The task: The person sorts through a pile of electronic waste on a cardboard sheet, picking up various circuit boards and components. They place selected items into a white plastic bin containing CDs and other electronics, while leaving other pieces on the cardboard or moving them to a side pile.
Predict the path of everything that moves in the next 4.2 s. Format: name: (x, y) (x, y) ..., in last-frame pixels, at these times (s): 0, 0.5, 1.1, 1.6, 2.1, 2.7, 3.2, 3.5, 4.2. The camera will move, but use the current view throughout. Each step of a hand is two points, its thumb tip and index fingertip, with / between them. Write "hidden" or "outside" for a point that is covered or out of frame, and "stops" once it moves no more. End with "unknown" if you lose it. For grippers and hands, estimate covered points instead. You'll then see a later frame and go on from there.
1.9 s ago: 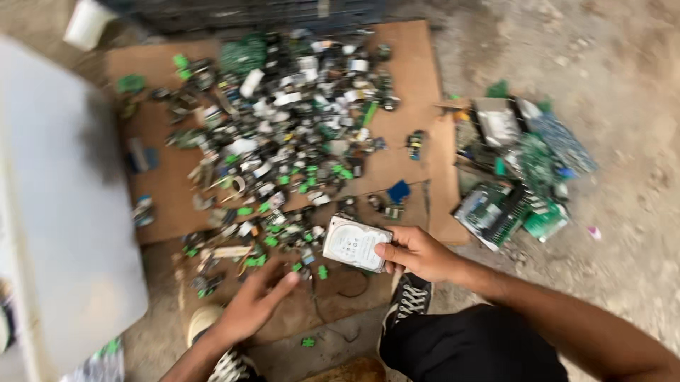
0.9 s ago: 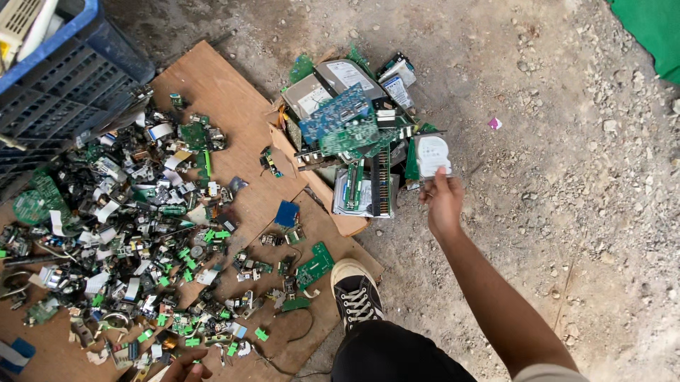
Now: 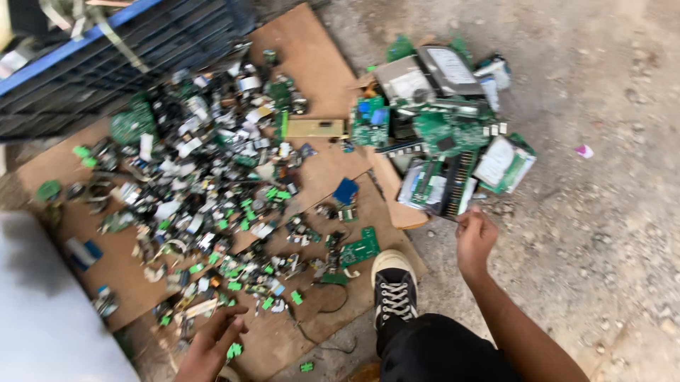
small metal component with blue-white ribbon: (104, 302) (104, 302) (104, 302) (110, 308) (112, 307) (120, 303) (145, 357) outside outside
left hand: (237, 319)/(246, 312) (191, 362)/(201, 351) outside outside outside outside outside/(127, 361) outside outside
right hand: (473, 214)/(458, 224) (344, 248)/(352, 262) (148, 336)/(142, 318) (96, 326)/(94, 310) (96, 326)/(96, 309) (108, 323)/(115, 303) (143, 379)/(123, 369) outside/(95, 368) (193, 339)/(175, 322)

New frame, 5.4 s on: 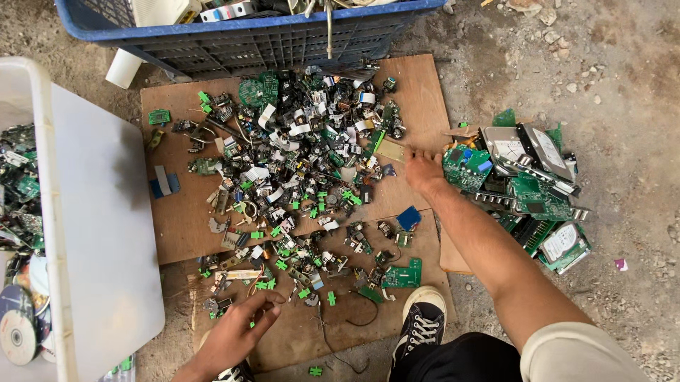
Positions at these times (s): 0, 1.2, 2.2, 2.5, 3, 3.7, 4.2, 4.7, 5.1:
long blue circuit board with tan back: (395, 151) (407, 260) (557, 234) (555, 240) (555, 240) (555, 240) (555, 240) (555, 240) hidden
narrow circuit board with blue and yellow parts: (428, 172) (428, 172) (428, 172) (428, 172) (427, 164) (376, 227) (324, 292) (323, 298) (169, 217)
left hand: (278, 310)/(285, 304) (311, 289)/(319, 277) (304, 290)/(307, 284) (312, 292)/(317, 289) (305, 305)/(313, 295) (310, 306)/(316, 297) (322, 304)/(316, 305) (319, 306)/(315, 314) (170, 230)/(178, 252)
right hand: (414, 171)/(408, 147) (446, 287)/(434, 278) (576, 245)/(579, 233) (481, 244)/(481, 236) (419, 178)/(416, 161) (377, 204)/(395, 175) (335, 282)/(324, 289) (334, 310)/(344, 312) (365, 256)/(355, 254)

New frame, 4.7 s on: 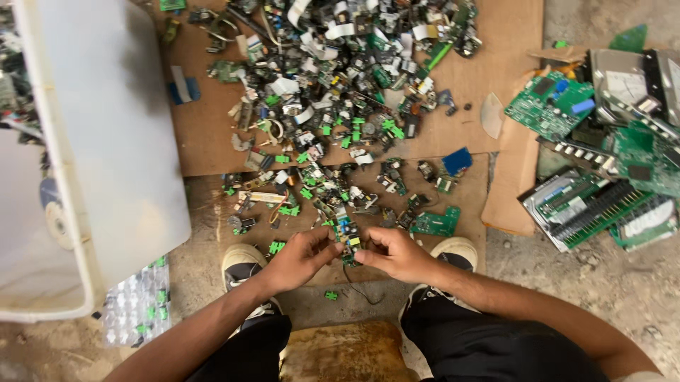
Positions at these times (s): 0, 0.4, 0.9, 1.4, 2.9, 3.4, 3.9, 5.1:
narrow circuit board with blue and yellow parts: (346, 238) (135, 146) hidden hidden hidden hidden hidden hidden
small component with blue-tipped ribbon cable: hidden hidden hidden hidden (309, 238) (3, 124) hidden hidden
left hand: (340, 248)/(336, 254) (175, 150)/(186, 177) outside (218, 212)/(233, 205) (295, 258)/(298, 251) (18, 152)/(46, 156) outside (56, 209)/(57, 235)
right hand: (357, 253)/(367, 255) (398, 198)/(387, 193) (393, 201)/(388, 197) (395, 215)/(391, 207) (323, 226)/(314, 226) (361, 203)/(349, 208) (352, 203)/(342, 204) (336, 302)/(341, 291)

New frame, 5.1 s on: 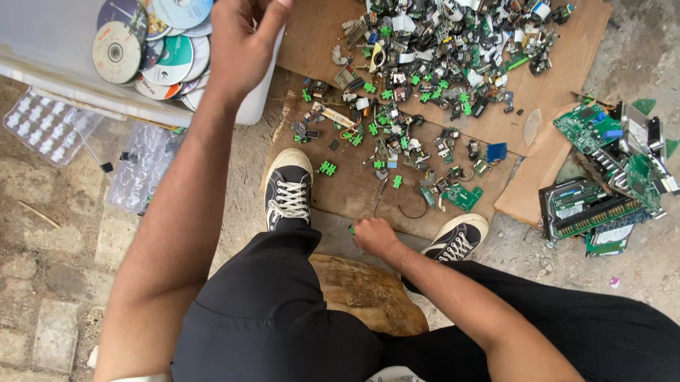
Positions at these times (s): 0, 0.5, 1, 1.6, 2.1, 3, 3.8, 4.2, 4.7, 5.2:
small bright green connector: (352, 228) (346, 203) (372, 137) outside hidden hidden hidden hidden hidden hidden
small black component with yellow part: hidden hidden hidden hidden hidden (442, 44) (395, 117) (378, 93) outside hidden
left hand: outside/(268, 21) (306, 5)/(306, 6) (380, 134)/(371, 132) outside (319, 31)/(326, 36) (362, 147)/(364, 151) (380, 115)/(388, 122) (373, 102)/(370, 128) outside (359, 41)/(358, 49)
right hand: (355, 237)/(361, 228) (346, 208)/(346, 200) (382, 142)/(368, 143) (357, 174)/(346, 172) (369, 167)/(359, 166) (434, 50)/(452, 39) (405, 124)/(402, 98) (394, 125)/(403, 67) (394, 123)/(394, 88) (403, 118)/(396, 110)

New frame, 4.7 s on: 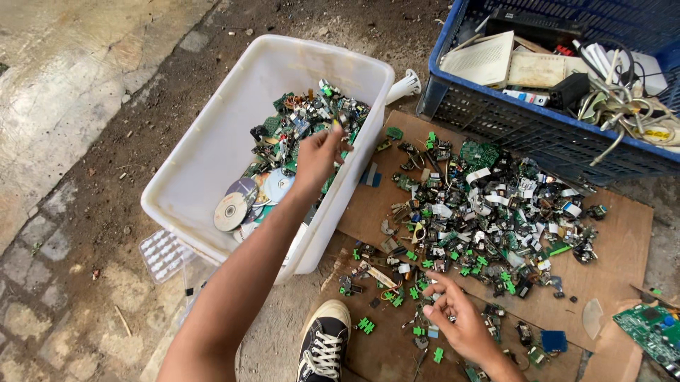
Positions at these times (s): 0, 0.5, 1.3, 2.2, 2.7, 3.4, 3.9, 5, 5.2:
small green board with white ribbon: hidden hidden (525, 223) (427, 297) (352, 144) hidden hidden hidden hidden
green circuit board with ports and white ribbon cable: hidden hidden hidden hidden hidden hidden (496, 161) (456, 269) (458, 298)
left hand: (338, 126)/(349, 137) (392, 250)/(393, 252) (395, 320)/(396, 321) (421, 302)/(414, 308) (350, 151)/(350, 173) (356, 185)/(353, 179) (358, 182)/(352, 176) (427, 273)/(419, 254) (451, 314)/(433, 325)
right hand: (426, 307)/(427, 274) (440, 297)/(435, 286) (513, 239)/(529, 225) (436, 289)/(433, 308) (443, 279)/(424, 285) (448, 234)/(447, 240) (484, 178)/(489, 157) (491, 269)/(462, 272) (500, 291)/(463, 291)

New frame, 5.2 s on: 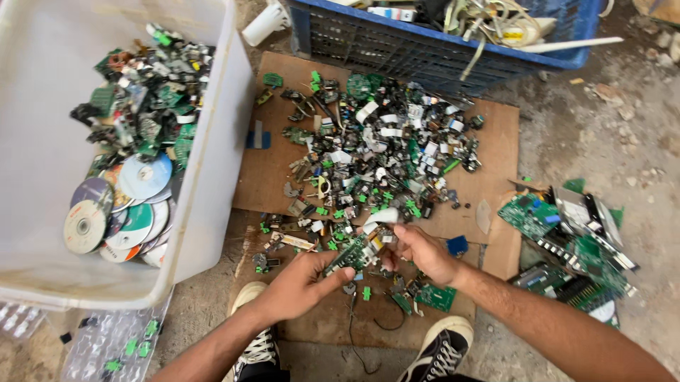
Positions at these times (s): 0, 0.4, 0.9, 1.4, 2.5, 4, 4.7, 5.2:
green circuit board with ports and white ribbon cable: (357, 251) (418, 295) (627, 290) (600, 273) (636, 295) stops
flat green L-shaped circuit board: (437, 298) (437, 298) (437, 298) (437, 298) (437, 298) (418, 367) (420, 338) (405, 328)
left hand: (353, 270)/(340, 286) (392, 313)/(394, 279) (371, 270)/(372, 261) (361, 252)/(362, 249) outside/(406, 364) outside outside outside
right hand: (397, 229)/(366, 238) (459, 289)/(450, 290) (675, 322)/(663, 321) (658, 292)/(654, 287) (582, 335)/(560, 305) outside outside outside

